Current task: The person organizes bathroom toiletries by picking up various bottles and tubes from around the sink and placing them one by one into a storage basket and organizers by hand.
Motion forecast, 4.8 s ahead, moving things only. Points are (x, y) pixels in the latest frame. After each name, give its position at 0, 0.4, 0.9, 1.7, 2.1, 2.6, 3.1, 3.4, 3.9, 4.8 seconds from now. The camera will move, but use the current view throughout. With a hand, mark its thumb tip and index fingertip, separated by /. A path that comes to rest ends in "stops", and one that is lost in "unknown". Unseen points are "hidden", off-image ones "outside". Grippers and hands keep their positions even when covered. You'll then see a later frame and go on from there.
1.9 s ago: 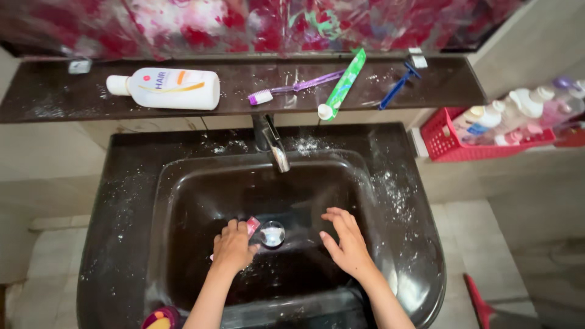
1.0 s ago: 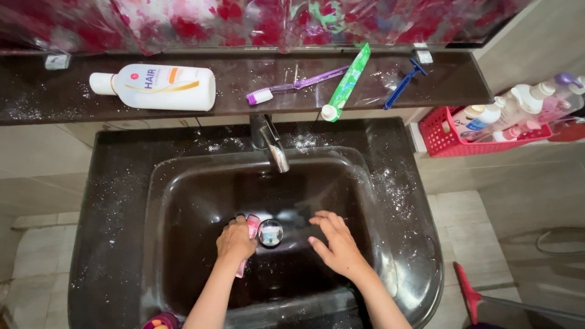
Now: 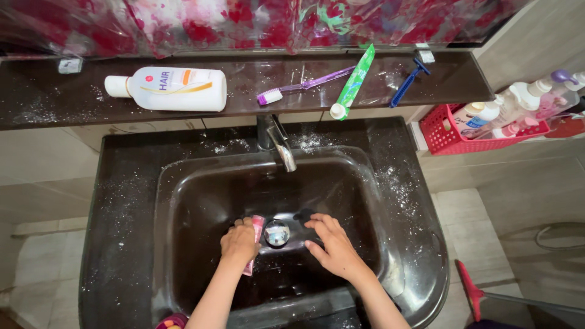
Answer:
pink squeeze tube: (255, 242) (254, 243) (253, 238) (231, 256) stops
left hand: (258, 247)/(246, 224) (247, 241)/(250, 236) (251, 246)/(247, 247) (217, 280)/(207, 258) (198, 287)/(191, 256) (206, 287)/(198, 256) (211, 288)/(199, 254) (189, 288)/(175, 246) (157, 294)/(146, 245) (150, 270)/(135, 220)
right hand: (308, 244)/(308, 225) (301, 251)/(301, 231) (296, 255)/(294, 233) (248, 271)/(249, 243) (234, 281)/(237, 248) (245, 278)/(248, 246) (252, 276)/(255, 234) (229, 279)/(233, 235) (194, 287)/(205, 240) (189, 250)/(194, 211)

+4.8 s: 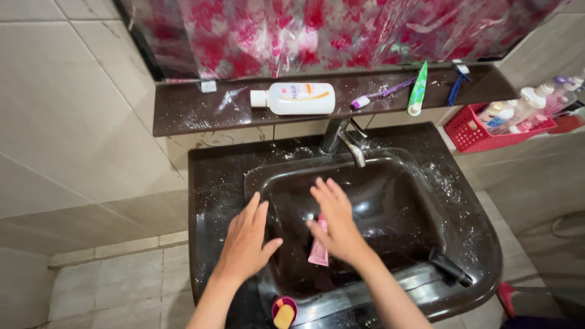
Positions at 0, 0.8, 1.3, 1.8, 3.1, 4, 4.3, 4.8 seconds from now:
white HAIR bottle: (297, 99) (295, 94) (303, 156) (306, 215) (359, 255) (485, 264) (498, 263) (514, 260)
left hand: (279, 242)/(264, 202) (275, 117)/(249, 79) (296, 158)/(281, 116) (298, 214)/(294, 184) (350, 261)/(347, 229) (478, 279)/(471, 240) (495, 285)/(489, 242) (509, 277)/(508, 239)
right hand: (310, 222)/(315, 189) (311, 115)/(324, 76) (296, 189)/(331, 149) (298, 240)/(321, 206) (357, 296)/(380, 254) (486, 300)/(504, 269) (500, 296)/(516, 272) (512, 286)/(527, 272)

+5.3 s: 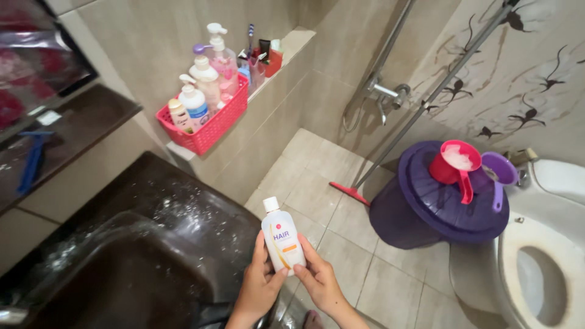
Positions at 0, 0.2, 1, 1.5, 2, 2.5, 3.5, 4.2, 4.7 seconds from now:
white HAIR bottle: (282, 239) (305, 219) (338, 169) (307, 109) (282, 87) (262, 77) (201, 75) (205, 87) (208, 92)
left hand: (284, 268)/(261, 230) (309, 249)/(285, 212) (346, 196)/(318, 164) (317, 131)/(289, 107) (294, 105)/(263, 87) (275, 90)/(243, 79) (208, 86)/(183, 73) (208, 98)/(188, 90) (212, 101)/(197, 95)
right hand: (296, 267)/(300, 236) (320, 245)/(320, 217) (353, 187)/(351, 166) (322, 122)/(318, 106) (300, 95)/(292, 81) (284, 82)/(270, 69) (226, 81)/(212, 69) (225, 87)/(214, 78) (225, 90)/(212, 81)

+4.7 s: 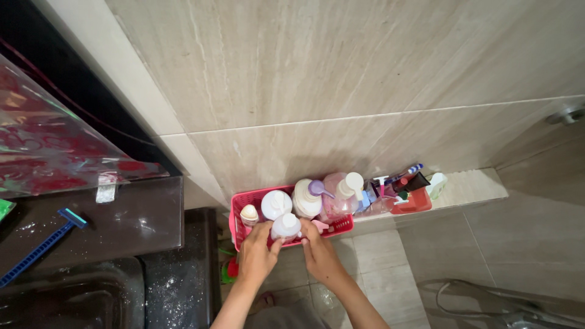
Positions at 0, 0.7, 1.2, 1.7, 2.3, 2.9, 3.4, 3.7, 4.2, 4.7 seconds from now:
left hand: (282, 240)/(273, 222) (278, 241)/(275, 231) (276, 260)/(271, 235) (270, 275)/(265, 241) (262, 274)/(263, 242) (266, 279)/(258, 242) (268, 277)/(260, 244) (266, 256)/(252, 233) (260, 206)/(244, 191) (264, 215)/(242, 198)
right hand: (303, 240)/(301, 220) (291, 249)/(288, 229) (285, 249)/(286, 224) (283, 248)/(280, 232) (290, 227)/(288, 226) (290, 221)/(285, 216) (288, 236)/(279, 219) (314, 237)/(313, 227) (315, 230)/(315, 220) (316, 233)/(318, 217)

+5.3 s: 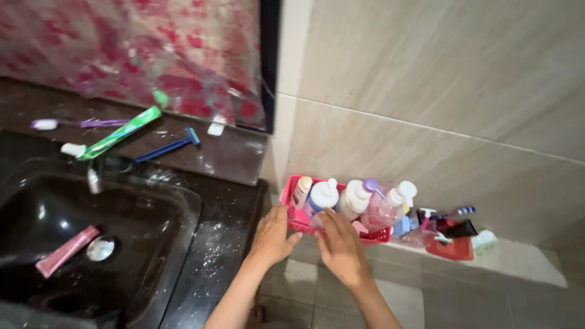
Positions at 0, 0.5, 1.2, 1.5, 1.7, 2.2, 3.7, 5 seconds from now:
pink squeeze tube: (68, 251) (68, 251) (68, 251) (68, 251) (68, 251) (68, 251) (68, 251) (47, 261)
left hand: (300, 234)/(286, 203) (249, 259)/(234, 225) (126, 287)/(125, 247) (108, 293)/(107, 254) (105, 298)/(103, 260) (105, 305)/(99, 271) (11, 301)/(21, 255) outside
right hand: (317, 233)/(322, 213) (285, 251)/(288, 218) (168, 278)/(178, 247) (144, 293)/(155, 261) (141, 298)/(152, 266) (138, 305)/(145, 272) (34, 297)/(54, 258) (61, 253)/(60, 245)

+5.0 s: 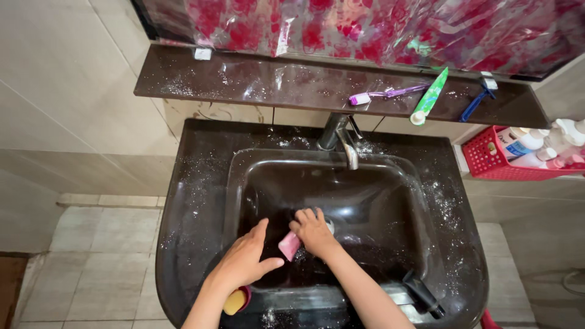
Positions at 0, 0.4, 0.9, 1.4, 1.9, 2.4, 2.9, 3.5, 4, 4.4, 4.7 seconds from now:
pink squeeze tube: (292, 241) (305, 215) (318, 228) (331, 260) (317, 242) (341, 259) (434, 294) (497, 307) (518, 288) (573, 283) outside
left hand: (279, 264)/(263, 221) (298, 247)/(276, 206) (323, 274)/(311, 214) (321, 308)/(324, 244) (317, 290)/(311, 228) (331, 277)/(337, 245) (424, 304)/(424, 280) (480, 314)/(481, 292) (504, 293)/(506, 275) (564, 290)/(564, 272) outside
right hand: (300, 232)/(293, 224) (309, 214)/(304, 209) (321, 241)/(321, 217) (357, 209)/(346, 211) (326, 250)/(331, 223) (349, 271)/(359, 244) (440, 310)/(450, 281) (505, 323)/(513, 304) (524, 303)/(532, 290) (574, 297)/(580, 285) outside

